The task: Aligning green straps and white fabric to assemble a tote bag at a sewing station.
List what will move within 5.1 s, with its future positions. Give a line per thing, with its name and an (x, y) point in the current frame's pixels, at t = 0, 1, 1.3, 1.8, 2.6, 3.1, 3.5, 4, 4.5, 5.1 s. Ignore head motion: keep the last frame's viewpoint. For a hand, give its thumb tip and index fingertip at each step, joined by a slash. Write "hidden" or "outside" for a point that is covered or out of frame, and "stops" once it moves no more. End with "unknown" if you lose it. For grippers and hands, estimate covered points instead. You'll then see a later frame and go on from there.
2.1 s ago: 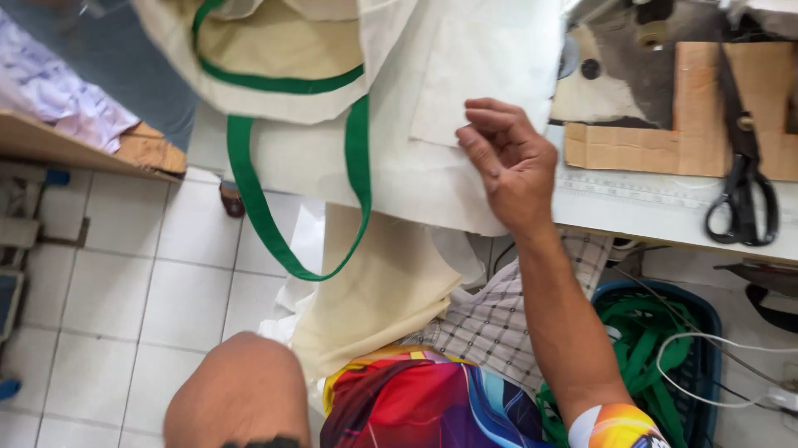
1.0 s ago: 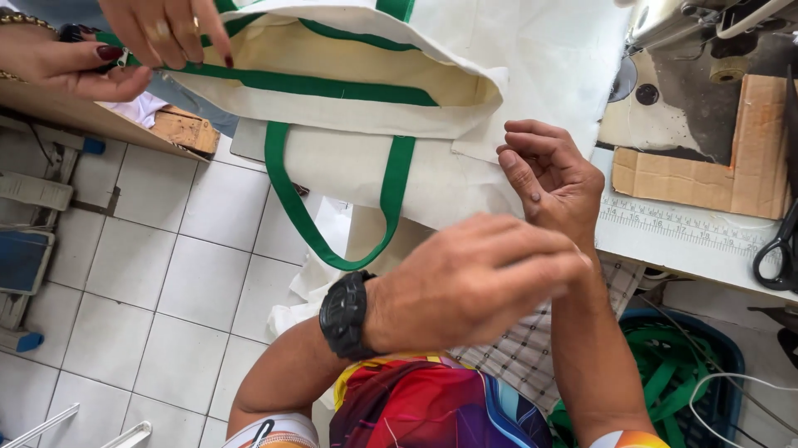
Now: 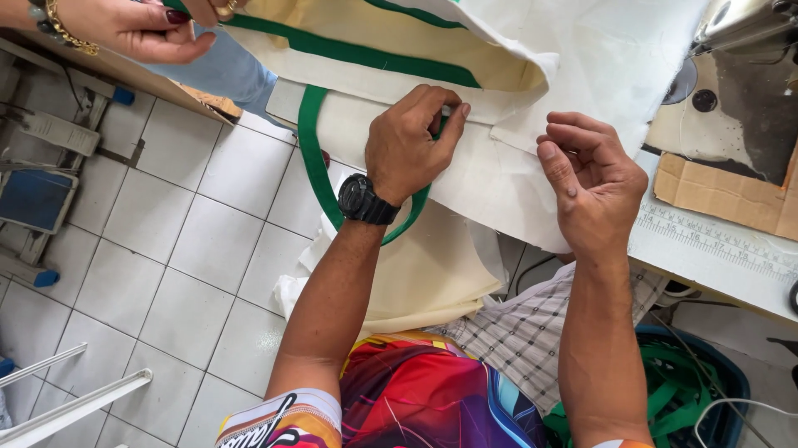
left hand: (464, 106)/(458, 104) (458, 121)/(448, 131) (455, 123)/(453, 128) (480, 156)/(480, 149) (526, 175)/(528, 172) stops

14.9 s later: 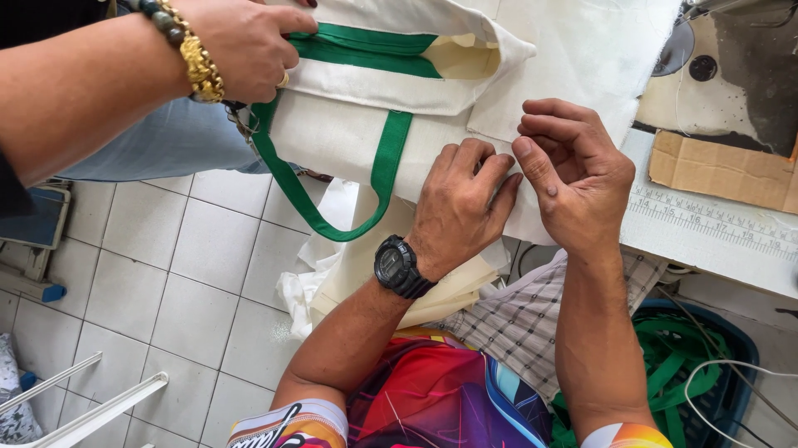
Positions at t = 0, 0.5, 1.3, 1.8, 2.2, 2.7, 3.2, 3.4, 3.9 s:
left hand: (515, 175)/(508, 167) (516, 174)/(508, 167) (517, 175)/(510, 167) (533, 166)/(527, 151) (542, 140)/(540, 137) (527, 128)/(530, 127) (522, 128)/(526, 125) (526, 130)/(531, 126) (532, 133)/(536, 130)
right hand: (517, 138)/(527, 117) (518, 137)/(528, 118) (520, 139)/(528, 117) (497, 298)/(506, 308) (509, 232)/(522, 211) (484, 223)/(508, 201) (490, 216)/(508, 207) (485, 209)/(503, 198) (487, 208)/(503, 199)

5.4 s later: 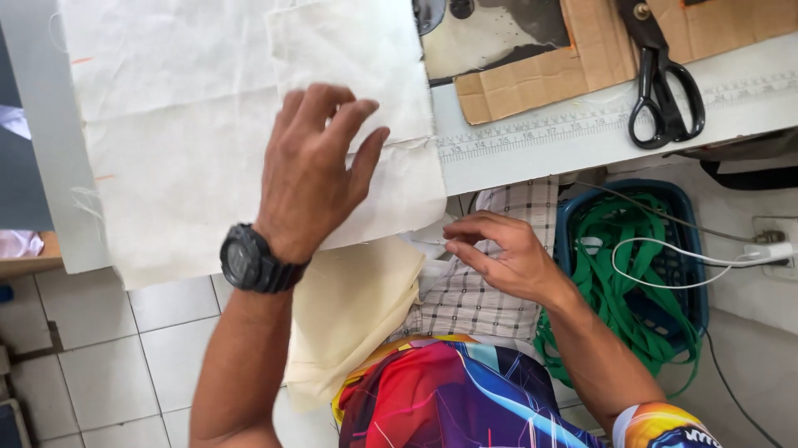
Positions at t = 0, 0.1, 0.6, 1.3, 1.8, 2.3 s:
white fabric panel with pocket: (249, 100) (249, 100) (232, 120) (236, 110) stops
left hand: (384, 129)/(371, 106) (386, 97)/(374, 72) (390, 98)/(369, 39) (381, 51)/outside (374, 34)/outside (351, 77)/(329, 31)
right hand: (450, 248)/(446, 233) (459, 246)/(456, 231) (438, 182)/(443, 163) (416, 170)/(430, 162) (416, 172)/(432, 165) (579, 152)/(598, 125)

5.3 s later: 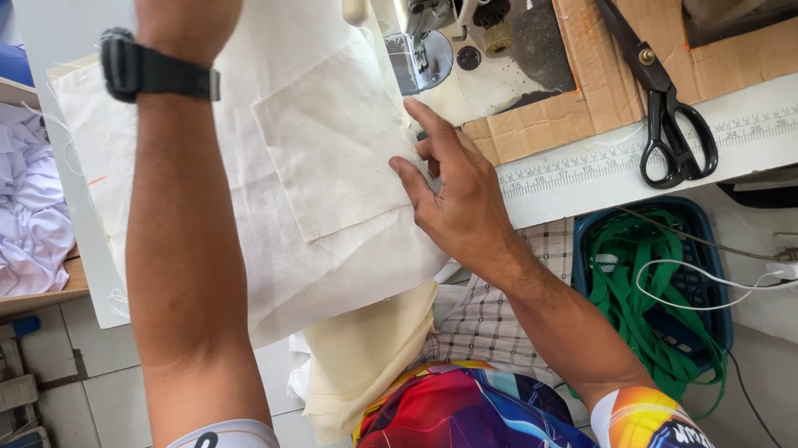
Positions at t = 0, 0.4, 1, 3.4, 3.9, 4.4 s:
white fabric panel with pocket: (256, 168) (249, 189) (272, 204) (251, 168) (228, 167) (249, 174)
right hand: (395, 165)/(410, 105) (403, 210)/(411, 175) (417, 249)/(423, 216) (469, 174)/(499, 131) (480, 175)/(497, 158) (487, 214)/(502, 204)

